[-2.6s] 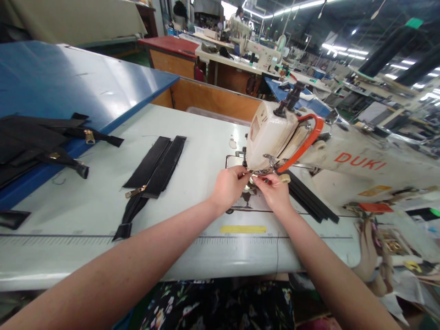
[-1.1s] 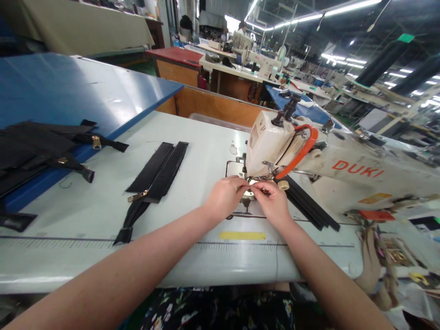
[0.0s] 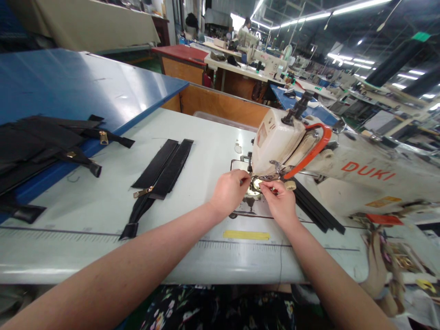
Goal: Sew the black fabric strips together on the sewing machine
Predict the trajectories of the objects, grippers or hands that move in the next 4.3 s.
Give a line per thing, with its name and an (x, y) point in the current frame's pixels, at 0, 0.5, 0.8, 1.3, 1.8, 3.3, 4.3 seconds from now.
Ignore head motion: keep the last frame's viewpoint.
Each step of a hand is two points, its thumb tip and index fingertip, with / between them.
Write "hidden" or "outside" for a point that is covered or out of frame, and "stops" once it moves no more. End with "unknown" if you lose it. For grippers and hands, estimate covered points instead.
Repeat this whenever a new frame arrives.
thin black sewing thread: (256, 181) (256, 181) (257, 181) (257, 181) (257, 180) (257, 178) (259, 189)
right hand: (261, 185)/(259, 186) (261, 185)/(259, 186) (261, 185)/(259, 187) (262, 185)/(260, 187) (262, 185)/(260, 187) (260, 180)/(258, 184) (269, 207)/(268, 201)

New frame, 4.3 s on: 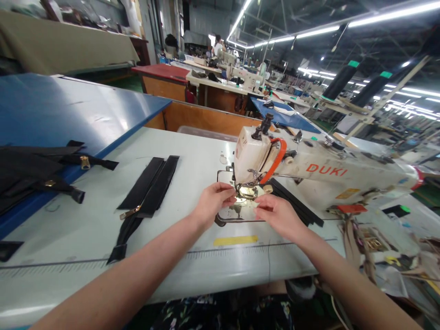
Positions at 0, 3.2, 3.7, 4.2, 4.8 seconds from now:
thin black sewing thread: (245, 196) (237, 193) stops
left hand: (235, 189)/(234, 191) (229, 195)/(234, 201) stops
right hand: (255, 212)/(254, 206) (292, 220)/(287, 213) (246, 194)/(247, 199) (245, 193)/(247, 202) (244, 194)/(244, 200)

